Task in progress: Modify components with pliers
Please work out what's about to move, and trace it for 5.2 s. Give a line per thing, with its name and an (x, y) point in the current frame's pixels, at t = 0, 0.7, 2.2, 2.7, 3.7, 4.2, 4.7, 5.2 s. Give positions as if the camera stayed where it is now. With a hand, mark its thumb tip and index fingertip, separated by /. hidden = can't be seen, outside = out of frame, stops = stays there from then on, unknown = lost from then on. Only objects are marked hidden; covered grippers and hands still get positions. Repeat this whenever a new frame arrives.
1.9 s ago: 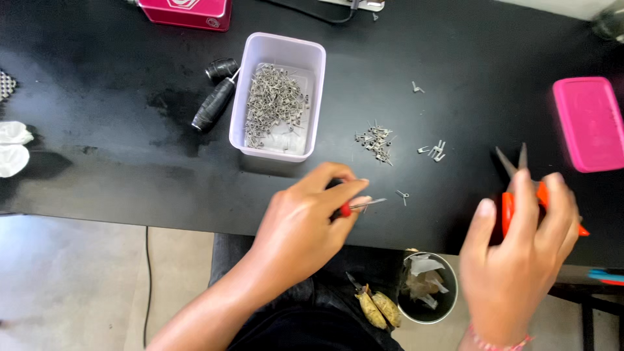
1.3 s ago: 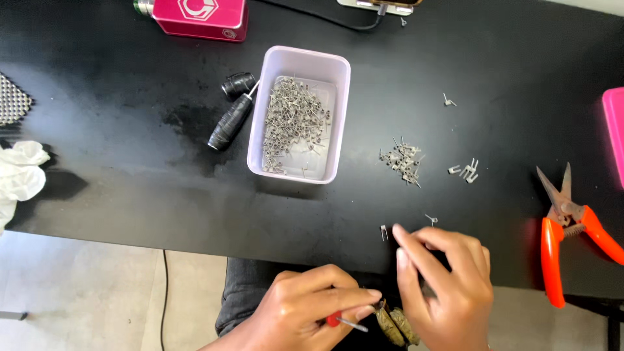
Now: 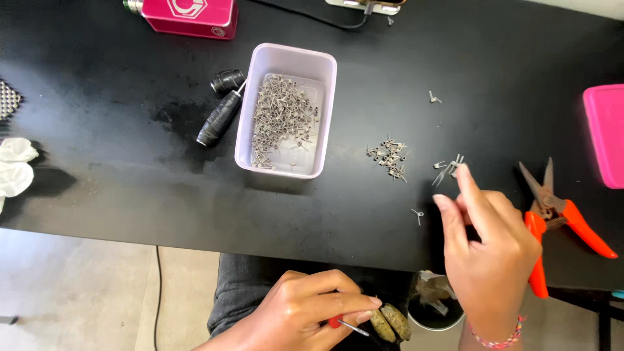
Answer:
yellow-handled pliers: (388, 320) (388, 320) (427, 336) (419, 337) (412, 339) stops
small red and black screwdriver: (336, 321) (372, 317) (359, 303) (354, 299) (346, 310) stops
small wire coil: (418, 214) (420, 309) (394, 286) (389, 283) (383, 292) (379, 287) (386, 295) (380, 291)
left hand: (367, 307)/(378, 302) (381, 321)/(381, 316) (379, 300)/(380, 301) (373, 298)/(379, 296) (362, 311)/(373, 307) (360, 299)/(377, 294) (363, 307)/(378, 309) (357, 304)/(372, 303)
right hand: (446, 193)/(457, 170) (430, 319)/(424, 309) (434, 346)/(440, 330) (414, 348)/(433, 348) (418, 348)/(430, 339) outside/(416, 347) outside/(433, 344) outside

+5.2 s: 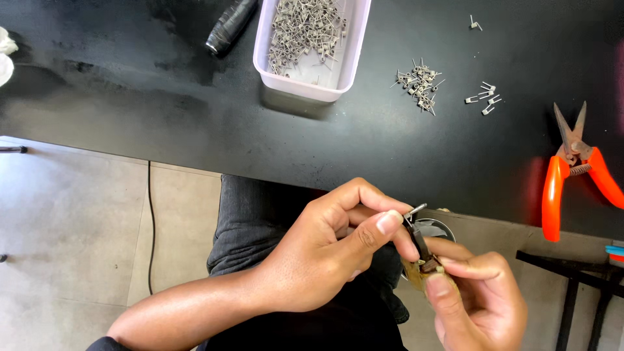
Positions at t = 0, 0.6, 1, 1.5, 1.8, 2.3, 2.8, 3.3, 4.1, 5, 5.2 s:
yellow-handled pliers: (427, 266) (432, 272) (435, 275) (435, 275) (435, 276) (435, 276) (435, 272) (432, 267) (432, 265) (435, 276) (436, 278)
small red and black screwdriver: (380, 226) (385, 209) (388, 213) (382, 216) (377, 234) (376, 231) (382, 231) (379, 234) (377, 224) stops
small wire coil: (408, 215) (410, 204) (416, 208) (405, 210) (409, 229) (411, 237) (412, 225) (407, 222) (407, 216) (413, 222) (415, 225)
left hand: (393, 217)/(405, 220) (401, 209)/(408, 192) (415, 215)/(411, 192) (375, 201)/(402, 203) (383, 218)/(410, 231) (405, 249)/(412, 216) (402, 242)/(397, 219) (390, 213)/(412, 231) (389, 208)/(412, 213) (406, 221)/(404, 215) (408, 223)/(405, 221)
right hand: (436, 281)/(448, 276) (426, 277)/(448, 280) (430, 283)/(450, 287) (427, 283)/(448, 282) (430, 285)/(453, 281) (433, 288)/(452, 282) (433, 280)/(452, 278) (428, 277)/(446, 272) (427, 273)/(446, 270) (430, 284)/(451, 283) (434, 288)/(455, 286)

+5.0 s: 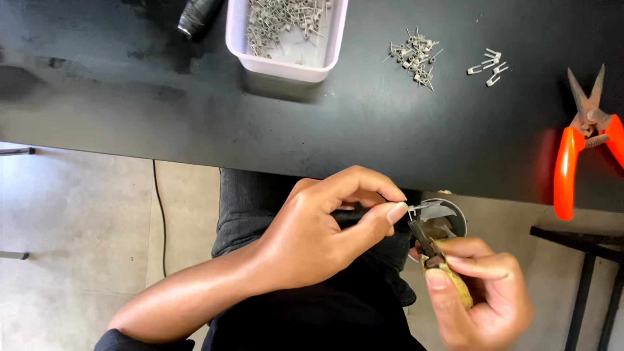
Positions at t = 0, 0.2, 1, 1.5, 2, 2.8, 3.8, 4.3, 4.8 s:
yellow-handled pliers: (436, 264) (437, 266) (439, 279) (455, 286) (421, 284) (417, 291) (422, 291) (434, 295) (441, 281)
small red and black screwdriver: (371, 213) (373, 212) (373, 222) (386, 276) (377, 281) (372, 272) (372, 274) (363, 267) (351, 288)
small wire coil: (410, 210) (413, 212) (415, 226) (426, 285) (383, 289) (381, 281) (386, 284) (385, 290) (385, 319)
left hand: (400, 210)/(398, 203) (403, 212)/(399, 210) (392, 215)/(400, 224) (416, 288)/(420, 273) (399, 289)/(396, 282) (388, 271)/(385, 272) (386, 271)/(392, 277) (381, 278)/(392, 283) (387, 304)/(380, 306)
right hand: (431, 273)/(453, 271) (435, 277)/(457, 275) (444, 288)/(455, 285) (462, 294)/(470, 280) (426, 292)/(420, 252) (392, 295)/(422, 267) (437, 291)/(428, 262) (455, 300)/(423, 270) (451, 292)/(457, 280)

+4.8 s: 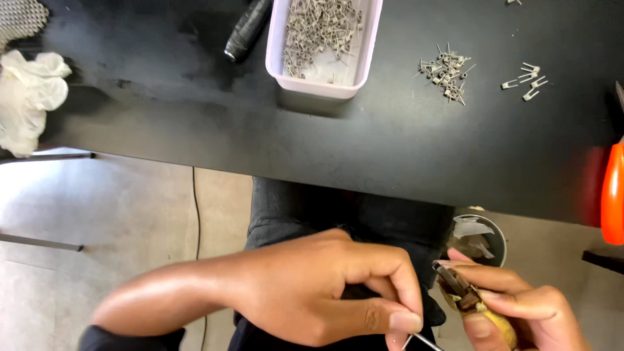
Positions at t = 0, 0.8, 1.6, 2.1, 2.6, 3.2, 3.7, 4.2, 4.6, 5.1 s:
yellow-handled pliers: (472, 304) (466, 302) (471, 303) (469, 304) (520, 332) (446, 310) (465, 336) outside outside outside
small red and black screwdriver: (375, 302) (392, 239) (391, 245) (397, 247) (370, 300) (395, 297) (396, 288) (409, 290) (408, 291) (393, 292)
small wire coil: (409, 336) (449, 250) (457, 248) (455, 251) outside (428, 335) (446, 339) (449, 350) (448, 345) (441, 328)
left hand: (412, 322)/(405, 323) (422, 248)/(415, 252) (428, 246)/(428, 250) (430, 249)/(430, 256) outside/(435, 314) outside/(408, 325) (434, 342)/(449, 333) (426, 328)/(462, 336) (429, 341)/(466, 329) (419, 338)/(439, 335)
right hand: (484, 317)/(490, 304) (467, 317)/(487, 309) (472, 315)/(492, 316) (470, 315)/(491, 311) outside/(532, 296) (422, 342)/outside (446, 339)/outside outside (453, 334)/(482, 332) (423, 341)/(464, 337)

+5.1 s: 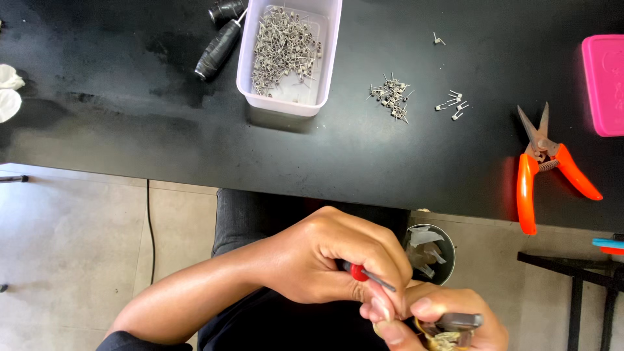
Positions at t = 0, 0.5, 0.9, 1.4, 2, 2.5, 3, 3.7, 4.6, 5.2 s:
orange-handled snips: (542, 154) (542, 154) (545, 152) (456, 209) (446, 215) (470, 206) (541, 155) stops
yellow-handled pliers: (444, 336) (400, 288) (383, 269) stops
small red and black screwdriver: (358, 272) (333, 265) (352, 240) (414, 169) (410, 168) (408, 162) (371, 172) (320, 234) (332, 226) (334, 247)
small wire coil: (397, 297) (391, 281) (412, 255) (472, 166) (464, 167) (462, 162) (423, 161) (381, 159) (449, 94) hidden
left hand: (380, 303)/(397, 305) (370, 279)/(391, 269) (407, 254)/(414, 245) (461, 157)/(470, 161) (451, 155)/(461, 163) (457, 155)/(459, 162) (364, 167)/(369, 174) (351, 222)/(369, 209) (364, 223)/(380, 212) (360, 238)/(387, 230)
right hand: (385, 322)/(418, 312) (351, 253)/(346, 249) (510, 168)/(572, 138) (465, 244)/(489, 186) (454, 248)/(473, 196) (482, 235)/(502, 177) (518, 159)/(556, 120) (400, 181)/(393, 170) (443, 138)/(441, 110) (434, 151)/(413, 134)

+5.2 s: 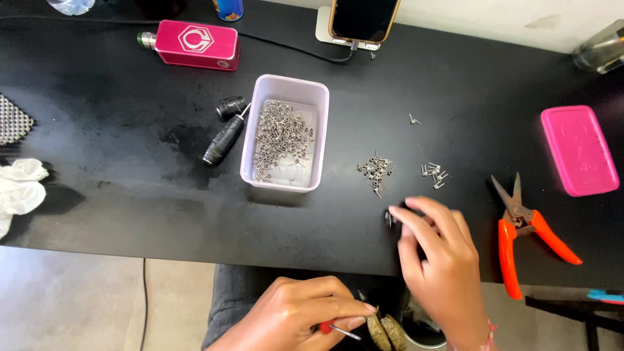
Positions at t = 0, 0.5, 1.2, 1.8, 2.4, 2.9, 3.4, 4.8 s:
yellow-handled pliers: (382, 330) (382, 330) (382, 330) (382, 330) (407, 346) (417, 327) (414, 330) (408, 331)
small red and black screwdriver: (326, 327) (335, 337) (371, 332) (356, 311) (361, 294) (355, 290) (355, 287) (355, 302)
small wire coil: (388, 216) (392, 233) (420, 320) (390, 314) (390, 289) (387, 277) (384, 276) (379, 288)
left hand: (350, 314)/(374, 308) (358, 326)/(380, 325) (379, 338)/(381, 331) (383, 313)/(382, 302) (382, 289)/(388, 285) (375, 284)/(382, 284) (376, 283)/(379, 275) (366, 296)/(376, 292)
right hand: (413, 224)/(393, 211) (397, 238)/(397, 240) (417, 328)/(442, 332) (392, 314)/(385, 297) outside/(405, 323) (417, 339)/(434, 337) (409, 337)/(427, 339) (403, 343)/(421, 340)

